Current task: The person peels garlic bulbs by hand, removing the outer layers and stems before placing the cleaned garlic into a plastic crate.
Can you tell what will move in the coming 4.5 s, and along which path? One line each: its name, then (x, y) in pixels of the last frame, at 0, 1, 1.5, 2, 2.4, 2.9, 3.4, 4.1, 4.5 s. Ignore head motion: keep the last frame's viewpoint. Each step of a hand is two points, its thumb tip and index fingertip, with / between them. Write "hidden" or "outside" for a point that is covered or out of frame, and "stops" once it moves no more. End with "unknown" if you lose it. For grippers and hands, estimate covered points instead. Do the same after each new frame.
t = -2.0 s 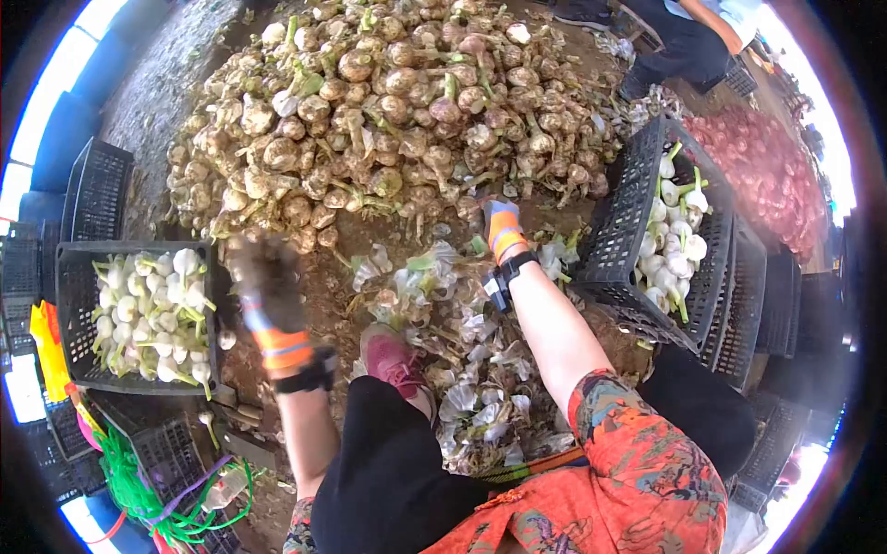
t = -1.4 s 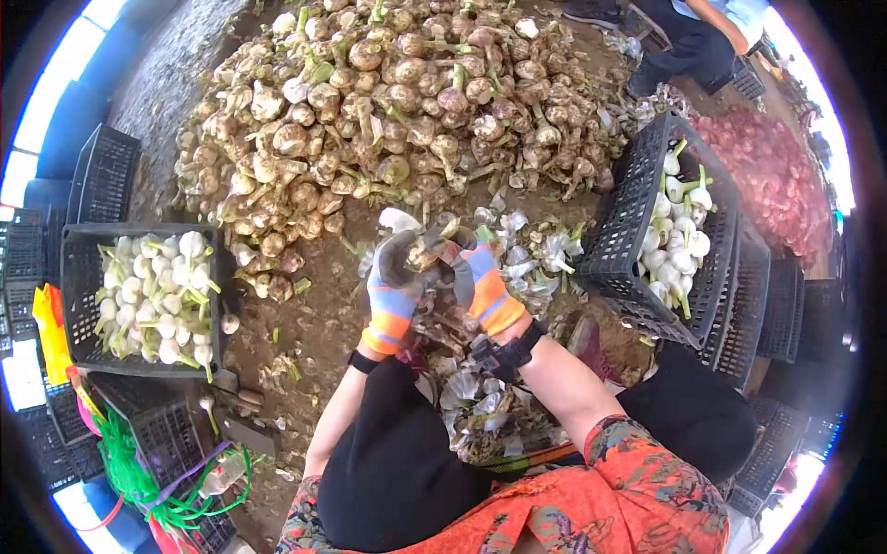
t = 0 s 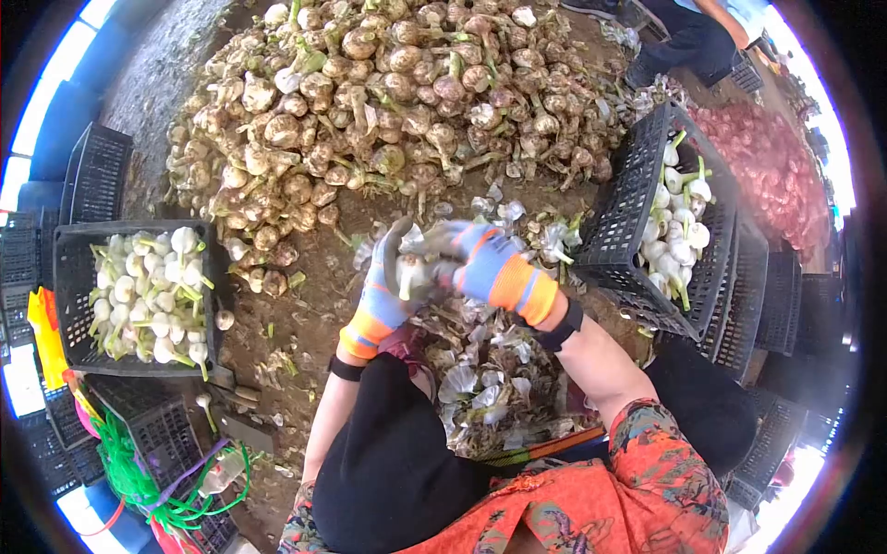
garlic bulb: (413, 273) (221, 249) hidden hidden hidden hidden hidden hidden hidden
garlic bulb: hidden hidden (393, 247) (399, 249) (399, 252) (401, 252) (400, 275) (413, 274) (409, 258)
left hand: (433, 283)/(403, 223) (210, 285)/(230, 237) (404, 257)/(384, 216) (431, 271)/(396, 229) (422, 264)/(394, 229) (401, 250)/(402, 233) (420, 282)/(408, 247) (440, 289)/(408, 235) (389, 268)/(387, 251)
right hand: (441, 268)/(426, 233) (456, 234)/(457, 224) (429, 222)/(418, 216) (425, 251)/(421, 225) (422, 255)/(420, 237) (446, 258)/(438, 238) (477, 231)/(476, 217) (441, 281)/(435, 256) (469, 235)/(479, 207)

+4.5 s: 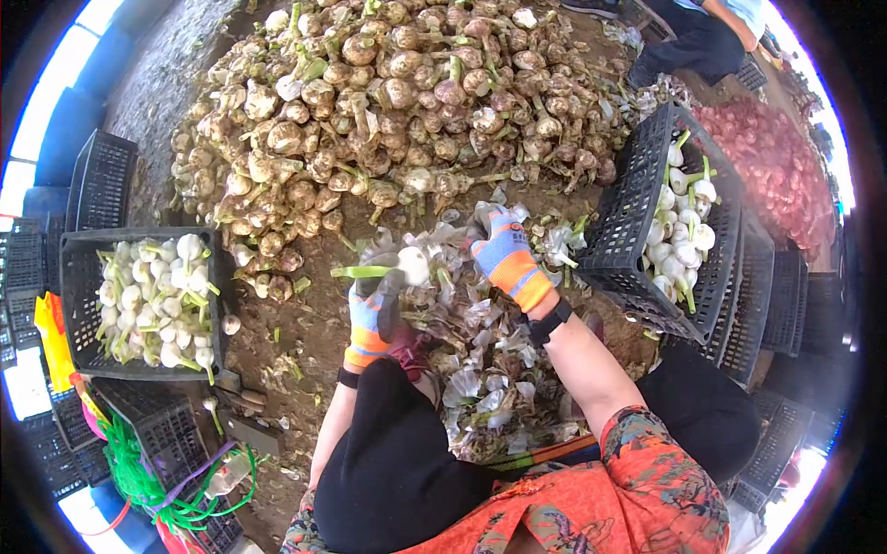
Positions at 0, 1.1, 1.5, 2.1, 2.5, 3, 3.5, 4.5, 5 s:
garlic bulb: (383, 193) (380, 195) (379, 250) (394, 251) (396, 247) (397, 264) (406, 283) (380, 267) (359, 239)
left hand: (391, 275)/(390, 258) (224, 267)/(221, 238) (387, 269)/(360, 230) (406, 272)/(385, 234) (395, 265)/(375, 231) (413, 274)/(392, 238) (436, 299)/(400, 238) (349, 269)/(353, 235) (337, 246)/(329, 215)
right hand: (472, 241)/(482, 212) (388, 217)/(380, 208) (397, 241)/(388, 225) (423, 249)/(416, 225) (438, 257)/(429, 223) (443, 239)/(439, 229) (420, 278)/(416, 261) (481, 240)/(487, 225) (385, 251)/(378, 237)

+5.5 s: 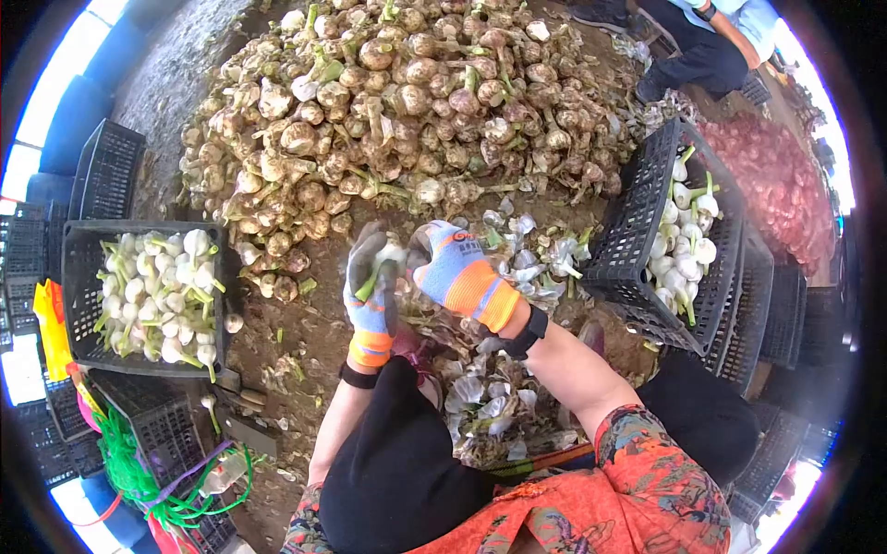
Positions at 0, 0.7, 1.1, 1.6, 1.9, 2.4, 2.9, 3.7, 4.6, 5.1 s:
garlic bulb: (387, 259) (281, 240) (612, 107) hidden hidden hidden hidden hidden hidden hidden
garlic bulb: (430, 191) (430, 191) (432, 193) (409, 250) (404, 255) (410, 253) (385, 239) (417, 261) (415, 277) (401, 264)
left hand: (385, 261)/(370, 232) (248, 253)/(259, 231) (361, 205)/(338, 155) (426, 256)/(403, 221) (428, 268)/(402, 228) (436, 273)/(401, 228) (356, 255)/(374, 224) (429, 280)/(405, 234) (452, 295)/(410, 224) (423, 282)/(397, 239)
right hand: (412, 260)/(416, 247) (445, 214)/(443, 192) (437, 197)/(428, 169) (439, 240)/(433, 218) (438, 250)/(426, 229) (445, 254)/(432, 235) (472, 259)/(456, 232) (453, 253)/(452, 233) (451, 274)/(444, 257) (461, 237)/(465, 210)

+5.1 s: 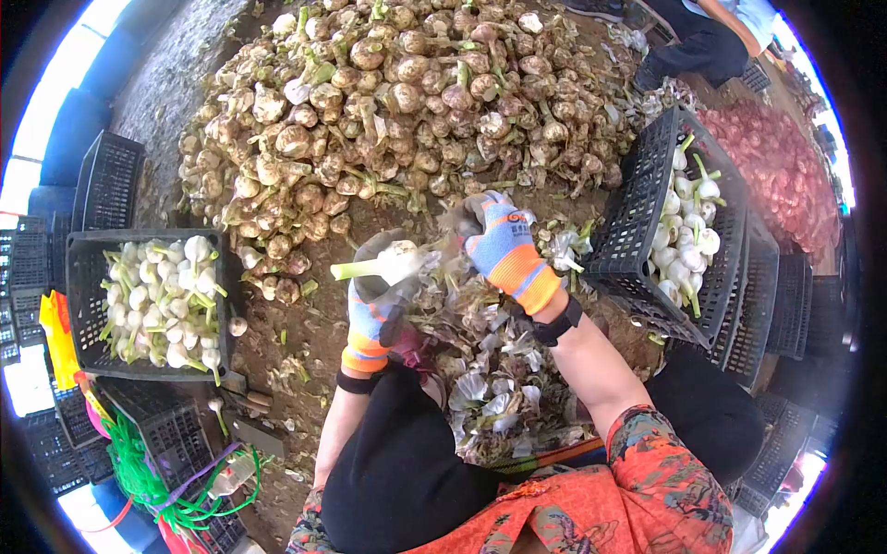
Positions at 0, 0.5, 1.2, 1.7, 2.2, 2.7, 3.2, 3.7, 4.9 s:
garlic bulb: (396, 263) (409, 276) (369, 265) (688, 233) hidden hidden hidden hidden hidden
garlic bulb: hidden hidden hidden (449, 209) (430, 255) (422, 257) (425, 258) (422, 258) (408, 256)
left hand: (418, 282)/(391, 239) (427, 286)/(410, 245) (342, 264)/(356, 237) (394, 235)/(383, 210) (440, 270)/(416, 232) (435, 274)/(412, 238) (435, 280)/(415, 239) (440, 278)/(413, 237) (421, 269)/(403, 230)
right hand: (457, 235)/(460, 207) (434, 266)/(427, 213) (486, 248)/(483, 222) (458, 211)/(457, 197) (459, 247)/(452, 228) (455, 254)/(445, 227) (452, 254)/(445, 232) (455, 252)/(443, 228) (442, 262)/(439, 251)

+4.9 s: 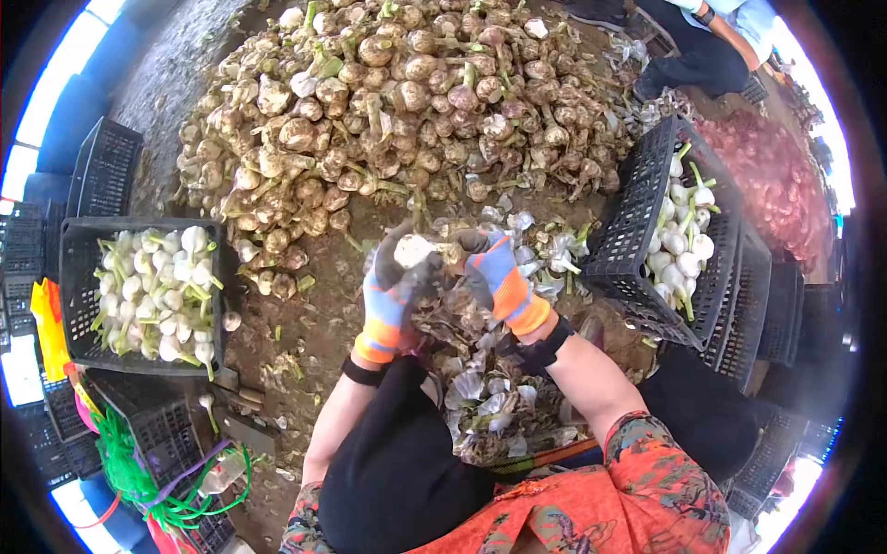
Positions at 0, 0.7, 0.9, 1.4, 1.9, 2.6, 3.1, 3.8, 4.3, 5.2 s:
garlic bulb: (413, 251) (425, 284) (419, 275) (405, 236) (776, 284) hidden hidden hidden hidden hidden
garlic bulb: hidden hidden hidden hidden hidden (431, 255) (420, 253) (421, 264) (424, 275) (391, 252)
left hand: (427, 264)/(409, 225) (445, 308)/(437, 254) (442, 285)/(422, 243) (425, 241)/(408, 216) (421, 238)/(409, 214) (440, 273)/(419, 234) (423, 272)/(405, 236) (439, 276)/(427, 235) (454, 287)/(428, 228) (366, 249)/(372, 221)
right hand: (447, 258)/(444, 247) (488, 240)/(481, 226) (469, 257)/(452, 236) (453, 244)/(459, 228) (694, 244)/(695, 217) (449, 239)/(443, 226) (452, 258)/(444, 241) (451, 255)/(444, 241) (452, 278)/(440, 252) (492, 237)/(493, 219)

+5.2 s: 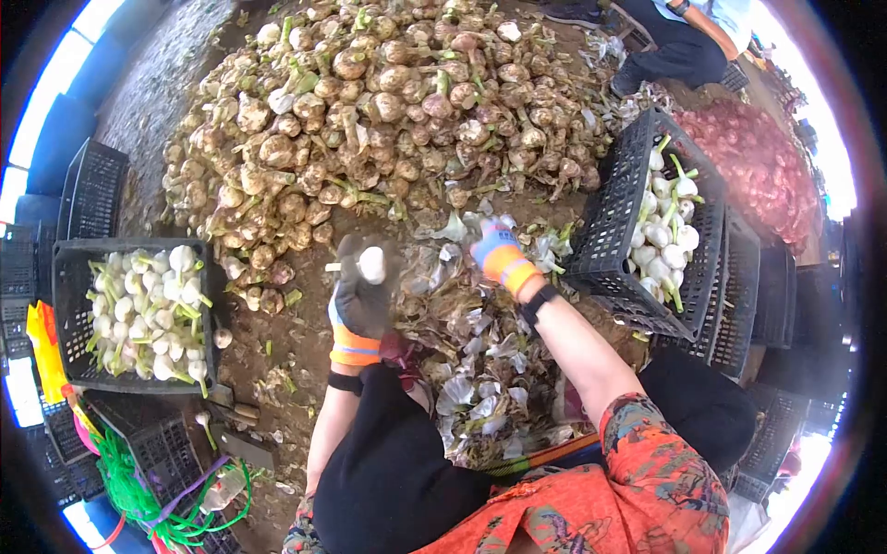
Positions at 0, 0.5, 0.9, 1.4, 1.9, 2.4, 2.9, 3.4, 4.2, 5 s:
garlic bulb: (456, 197) (408, 240) (411, 256) (404, 257) (403, 257) (405, 273) (398, 258) (473, 235) hidden hidden
left hand: (347, 261)/(352, 234) (388, 249)/(404, 237) (423, 272)/(404, 235) (413, 271)/(396, 240) (393, 266)/(401, 242) (432, 285)/(405, 237) (388, 270)/(379, 249) (436, 261)/(430, 218) (414, 276)/(391, 243) (402, 275)/(384, 245)
right hand: (473, 243)/(473, 224) (425, 251)/(420, 232) (446, 238)/(430, 232) (439, 263)/(433, 229) (450, 248)/(443, 238) (431, 279)/(422, 260) (429, 262)/(433, 246) (443, 243)/(447, 217) (422, 255)/(420, 239) (426, 263)/(422, 244)

